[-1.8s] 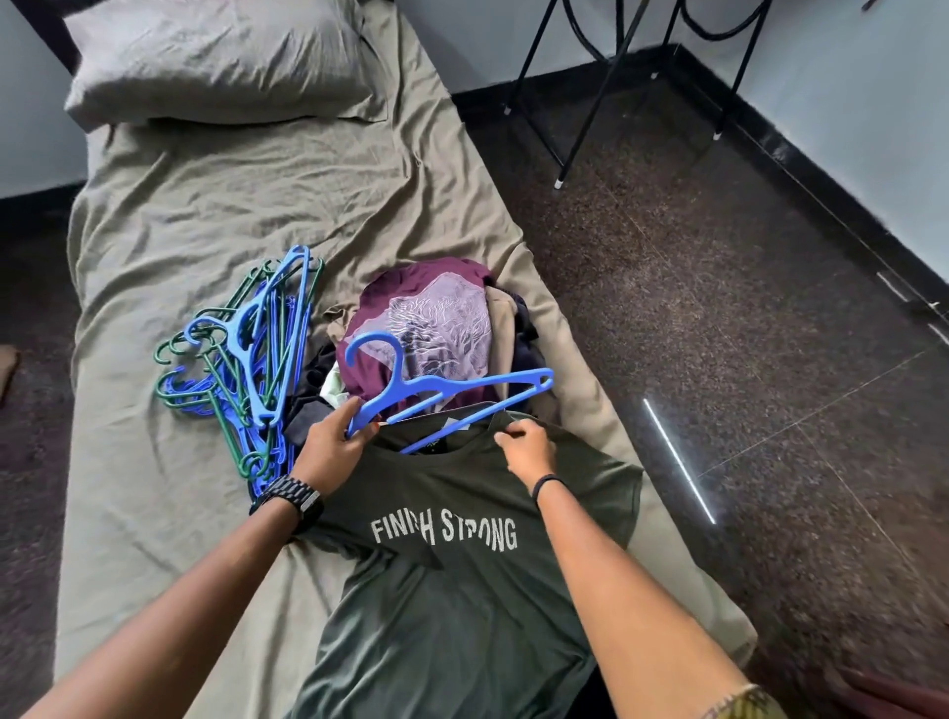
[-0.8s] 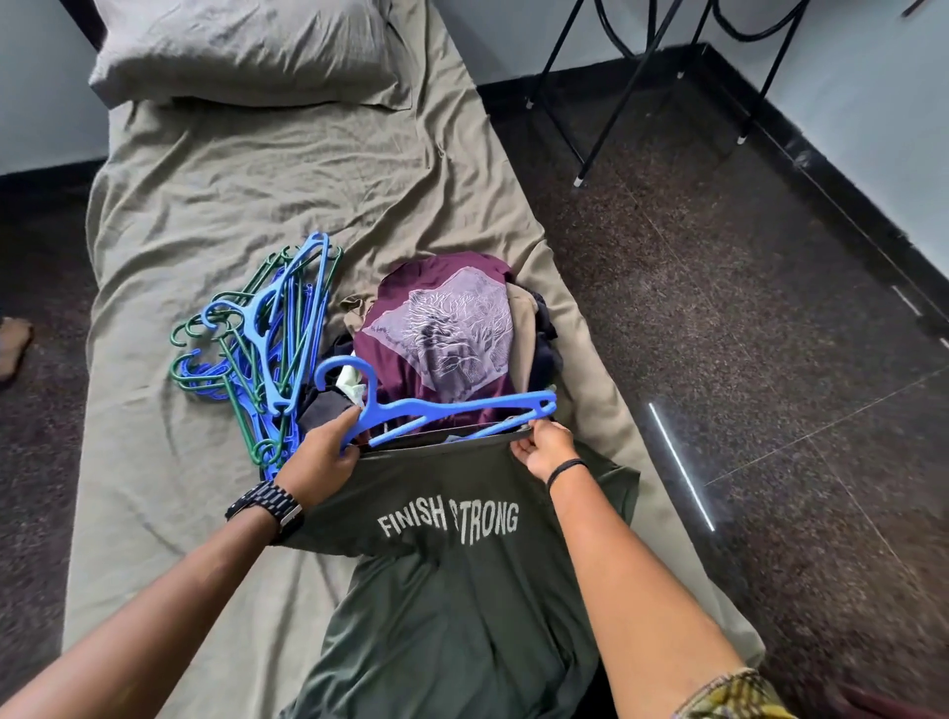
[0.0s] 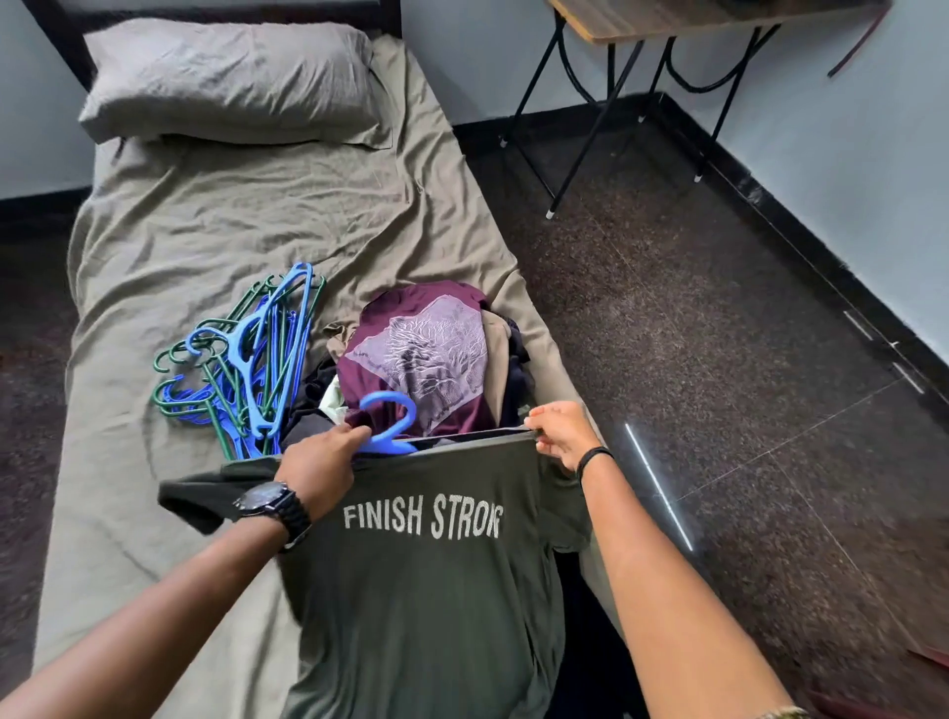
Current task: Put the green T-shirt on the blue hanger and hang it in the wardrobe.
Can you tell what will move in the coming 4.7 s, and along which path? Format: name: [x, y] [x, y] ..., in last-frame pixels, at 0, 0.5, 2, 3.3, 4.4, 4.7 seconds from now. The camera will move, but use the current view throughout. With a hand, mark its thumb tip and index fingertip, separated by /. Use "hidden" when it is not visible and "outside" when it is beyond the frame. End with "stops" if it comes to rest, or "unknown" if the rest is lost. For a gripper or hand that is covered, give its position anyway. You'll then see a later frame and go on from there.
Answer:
blue plastic hanger: [385, 442] [433, 388] hidden hidden hidden hidden
left hand: [338, 454]/[365, 430] [394, 408]/[408, 406] unknown
right hand: [525, 424]/[528, 415] [575, 381]/[556, 363] unknown

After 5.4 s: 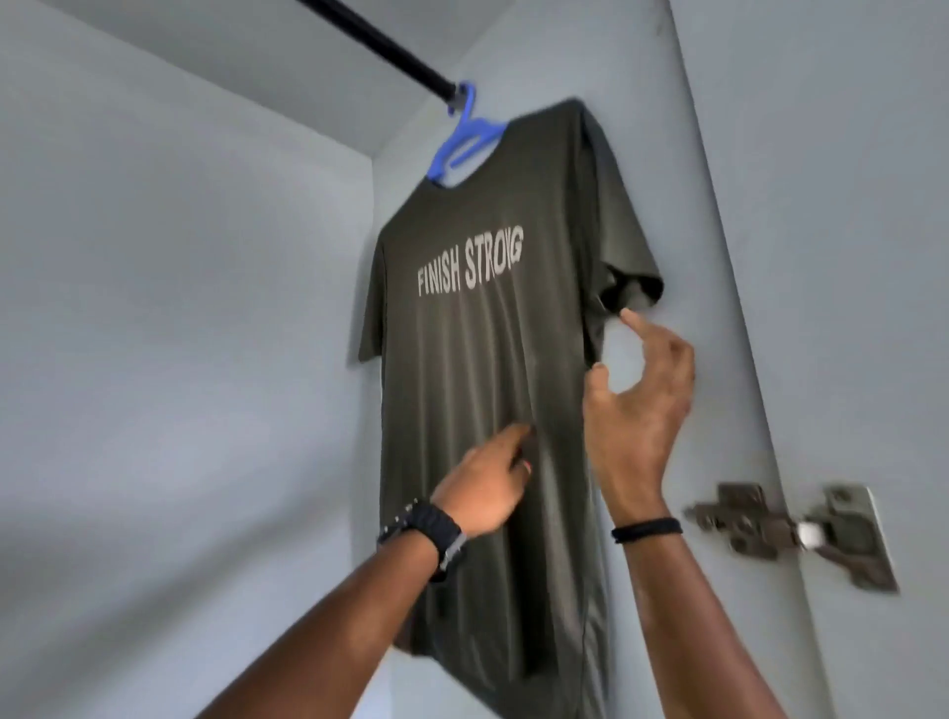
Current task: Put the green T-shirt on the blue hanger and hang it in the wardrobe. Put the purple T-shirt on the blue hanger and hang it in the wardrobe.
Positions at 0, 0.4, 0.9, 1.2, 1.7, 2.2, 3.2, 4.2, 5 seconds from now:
left hand: [527, 456]/[533, 419] [466, 640]/[468, 568] unknown
right hand: [600, 369]/[623, 314] [537, 626]/[528, 573] unknown

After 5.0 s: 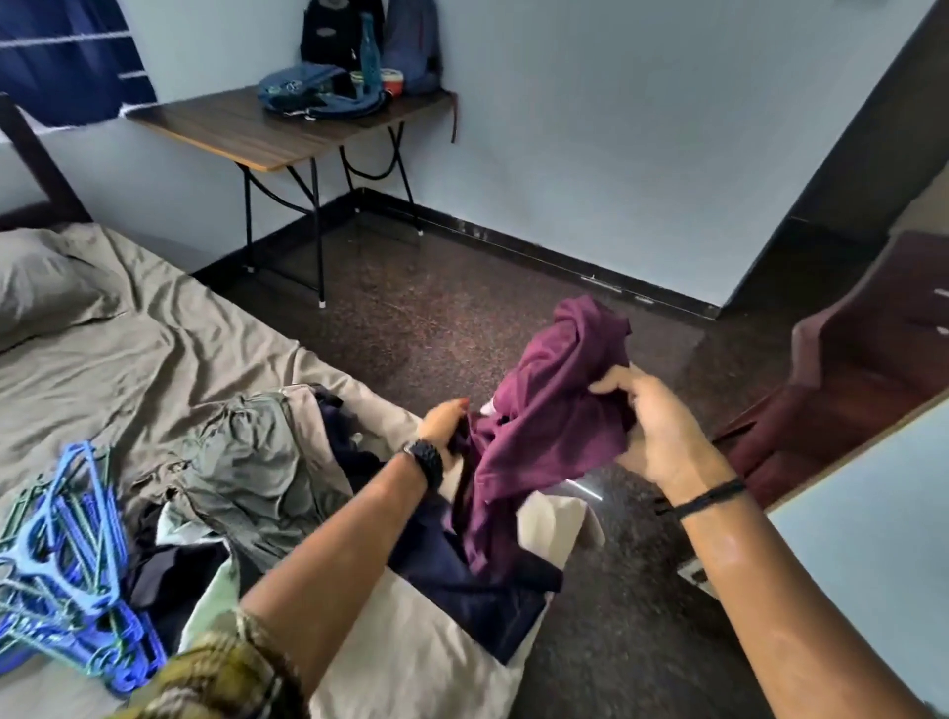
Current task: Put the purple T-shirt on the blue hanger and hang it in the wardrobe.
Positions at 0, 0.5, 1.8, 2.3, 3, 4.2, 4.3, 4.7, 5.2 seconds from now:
purple T-shirt with tree print: [541, 422] [424, 575] [377, 560] [372, 527] [200, 659] [364, 577] [366, 578] [346, 583] [346, 583]
left hand: [472, 406]/[479, 408] [368, 487]/[383, 484] [375, 433]/[379, 442] [352, 299]/[370, 293] [198, 196]/[235, 203] [388, 439]/[382, 424] [389, 448]/[384, 428] [347, 442]/[349, 429] [75, 572]/[79, 559]
right hand: [584, 392]/[582, 363] [421, 687]/[414, 639] [386, 491]/[392, 469] [445, 488]/[468, 457] [460, 537]/[527, 378] [486, 483]/[481, 466] [483, 496]/[481, 472] [404, 479]/[393, 470] [120, 579]/[112, 574]

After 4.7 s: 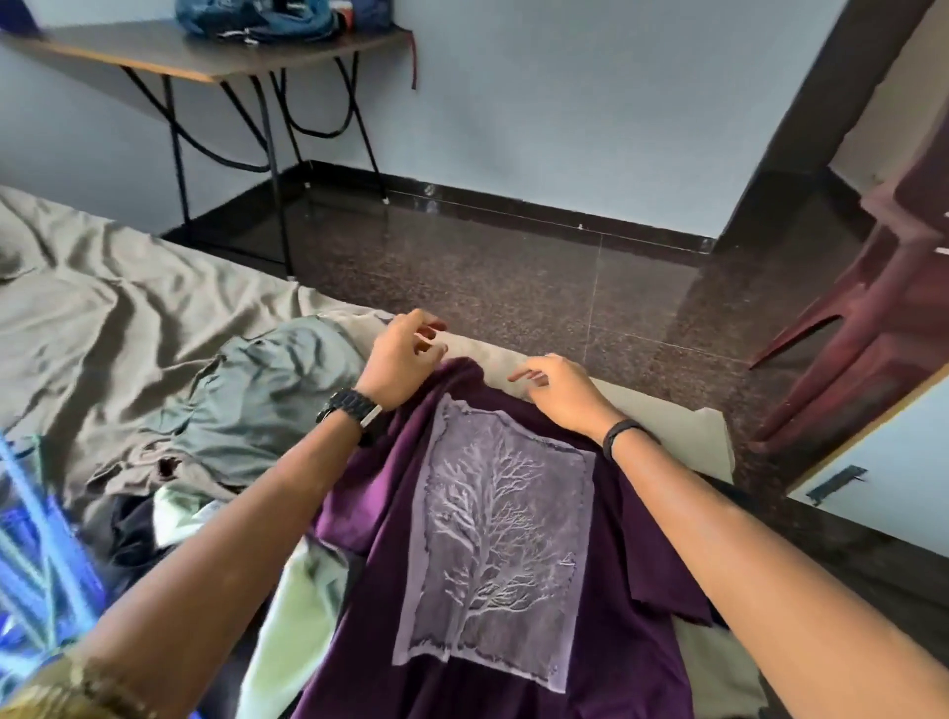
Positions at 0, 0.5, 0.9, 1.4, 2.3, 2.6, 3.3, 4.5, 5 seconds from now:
blue plastic hanger: hidden outside outside outside [674, 403] [701, 376] [722, 358] [746, 367] [750, 382]
left hand: [442, 346]/[440, 328] [2, 625]/[8, 600] [27, 602]/[10, 621] [49, 558]/[34, 537] [480, 409]/[519, 398] [499, 356]/[505, 355] [473, 357]/[498, 366] [504, 416]/[505, 420] [492, 446]/[475, 428]
right hand: [534, 388]/[511, 381] [99, 617]/[81, 611] [80, 656]/[107, 652] [125, 550]/[124, 513] [659, 424]/[675, 436] [693, 404]/[726, 437] [718, 392]/[752, 425] [734, 396]/[771, 432] [742, 405]/[787, 438]

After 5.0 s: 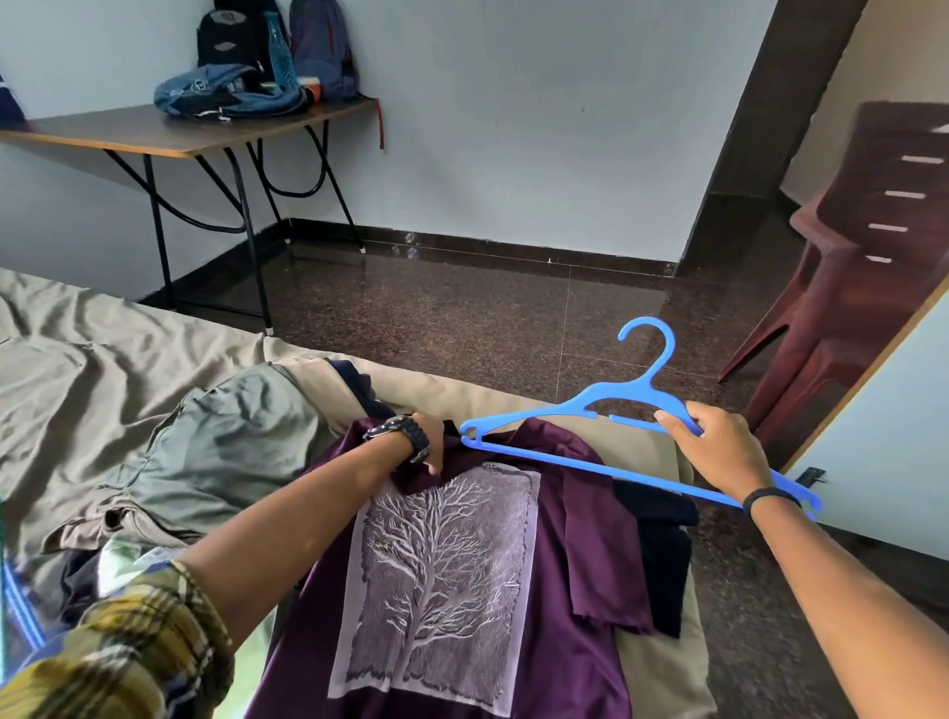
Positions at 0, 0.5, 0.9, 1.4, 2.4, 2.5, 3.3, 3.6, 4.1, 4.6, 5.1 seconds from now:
purple T-shirt with tree print: [442, 578] [440, 569] [441, 556] [444, 518] [441, 553] [441, 551] [440, 549] [443, 547] [450, 543] [459, 529] [479, 522]
blue plastic hanger: [638, 390] [611, 376] [603, 362] [557, 346] [462, 346] [464, 348] [450, 345] [459, 346] [458, 334] [500, 301] [516, 223]
left hand: [438, 474]/[423, 458] [437, 395]/[446, 398] [439, 393]/[444, 393] [468, 354]/[473, 362] [439, 360]/[449, 350] [439, 360]/[451, 350] [426, 360]/[438, 347] [429, 364]/[450, 345] [432, 355]/[453, 330] [466, 318]/[487, 308] [474, 247]/[496, 238]
right hand: [662, 414]/[702, 441] [635, 395]/[657, 417] [620, 385]/[643, 414] [572, 365]/[608, 386] [526, 447]/[510, 446] [513, 453]/[479, 442] [583, 444]/[588, 437] [608, 438]/[614, 425] [620, 406]/[612, 402] [595, 324]/[576, 333] [673, 320]/[671, 327]

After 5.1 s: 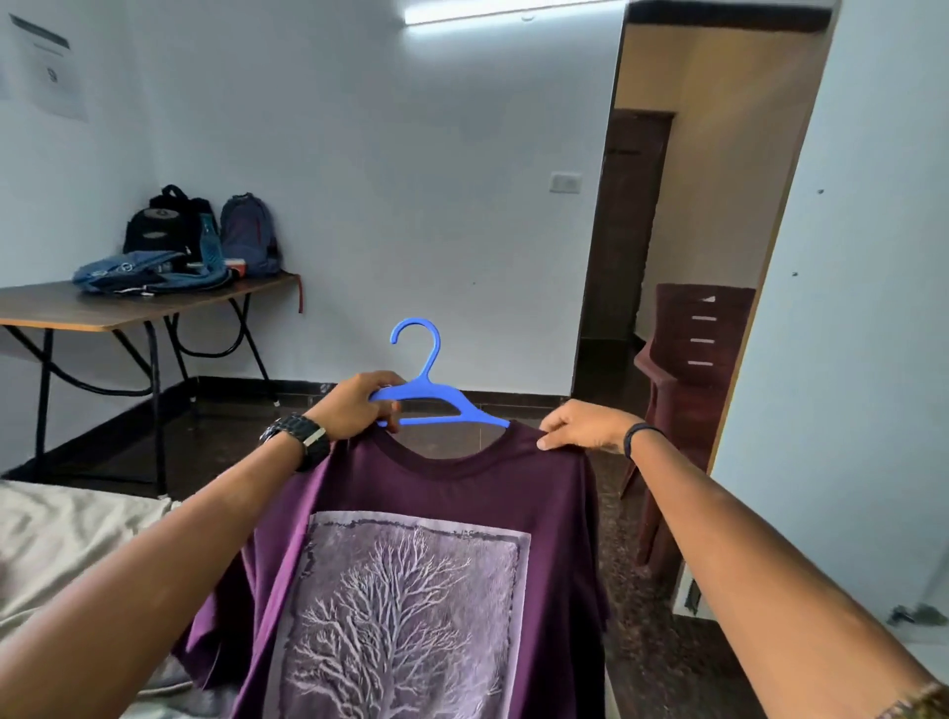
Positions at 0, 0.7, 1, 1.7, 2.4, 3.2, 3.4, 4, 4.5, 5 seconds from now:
purple T-shirt with tree print: [403, 615] [471, 440] [537, 422] [592, 415] [730, 434] outside outside hidden hidden hidden
blue plastic hanger: [421, 387] [481, 149] [554, 94] [652, 81] [796, 131] outside outside hidden hidden hidden
left hand: [390, 405]/[406, 398] [400, 236]/[381, 241] [443, 212]/[419, 208] [525, 151]/[518, 153] [692, 195]/[676, 187] outside outside outside unknown
right hand: [540, 447]/[540, 453] [605, 211]/[628, 233] [699, 162]/[708, 186] [810, 200]/[821, 211] outside outside outside unknown

